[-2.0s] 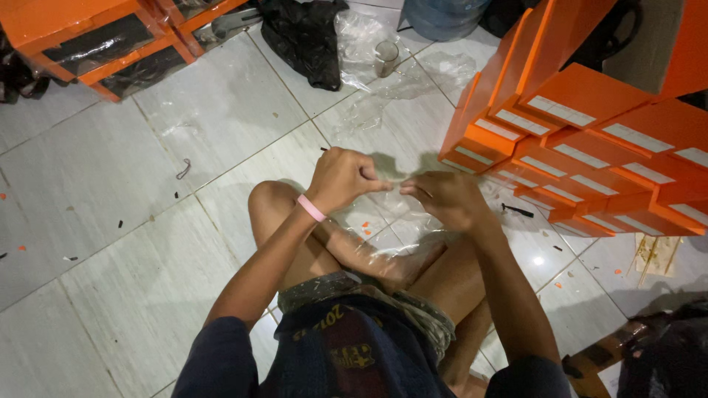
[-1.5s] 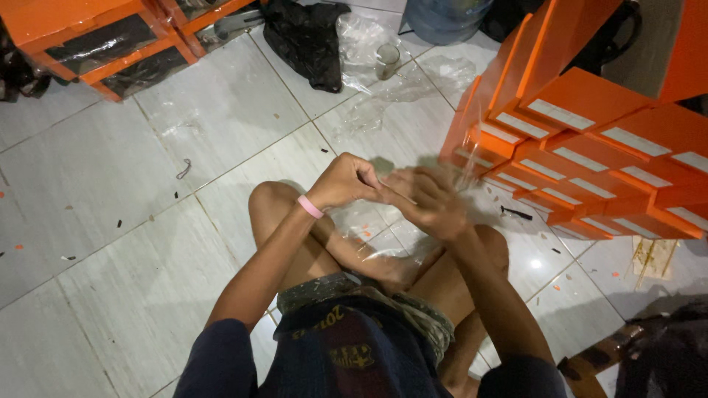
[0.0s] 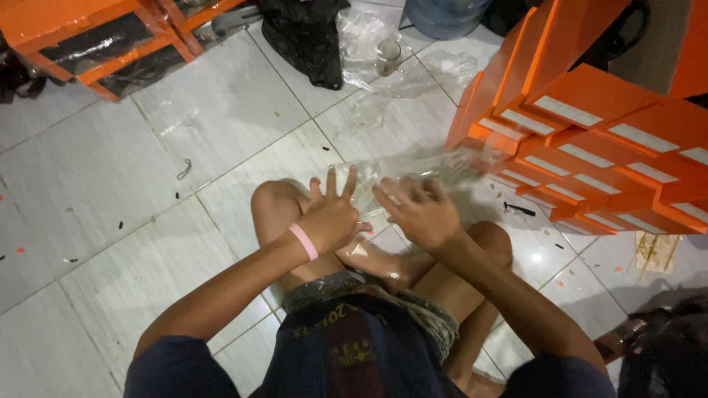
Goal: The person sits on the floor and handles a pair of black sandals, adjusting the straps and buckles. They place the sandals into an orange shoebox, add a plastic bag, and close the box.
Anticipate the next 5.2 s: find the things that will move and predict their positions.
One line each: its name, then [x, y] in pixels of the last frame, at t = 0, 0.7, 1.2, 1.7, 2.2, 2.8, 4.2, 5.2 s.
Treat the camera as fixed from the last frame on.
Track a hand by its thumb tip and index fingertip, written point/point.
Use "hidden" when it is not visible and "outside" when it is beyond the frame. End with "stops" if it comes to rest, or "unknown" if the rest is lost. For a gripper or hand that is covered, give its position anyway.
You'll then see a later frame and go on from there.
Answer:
clear plastic bag: [426, 182] [367, 205] [389, 209] [370, 215] [363, 215] [367, 226] [414, 211] [501, 159]
stack of orange shoeboxes with black sandals: [559, 94] [559, 94] [559, 94] [559, 94] [559, 94] [559, 94] [559, 94] [493, 37]
left hand: [361, 235]/[338, 225] [331, 147]/[337, 143] [347, 222]/[347, 223] [327, 215]/[320, 217] [358, 214]/[385, 150] [370, 158]/[383, 146] [387, 187]/[383, 188] [461, 124]/[408, 103]
right hand: [401, 212]/[388, 190] [373, 268]/[366, 255] [403, 256]/[408, 232] [397, 246]/[391, 211] [409, 224]/[379, 211] [376, 297]/[371, 282] [435, 263]/[434, 252] [481, 270]/[495, 246]

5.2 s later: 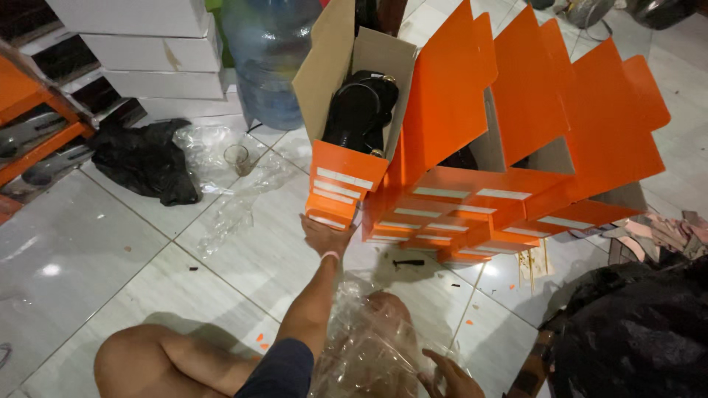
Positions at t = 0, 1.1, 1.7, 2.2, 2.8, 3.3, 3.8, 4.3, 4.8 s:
clear plastic bag: [371, 343] outside stops
stack of orange shoeboxes with black sandals: [352, 149] [257, 262] [243, 258] [226, 288] [222, 291] [218, 310] [231, 305] [211, 350] [221, 333]
left hand: [356, 221]/[299, 214] [239, 310]/[229, 306] [231, 301]/[221, 298] [217, 319]/[185, 305] [205, 321]/[170, 319] [177, 329]/[133, 312] [157, 353]/[89, 322] [170, 328]/[147, 309] [248, 326]/[249, 305]
right hand: [419, 373]/[424, 341] [350, 264]/[355, 267] [340, 258]/[338, 261] [323, 284]/[328, 266] [325, 277]/[334, 274] [326, 264]/[334, 256] [330, 290]/[345, 239] [325, 271]/[326, 263] [320, 273]/[315, 272]

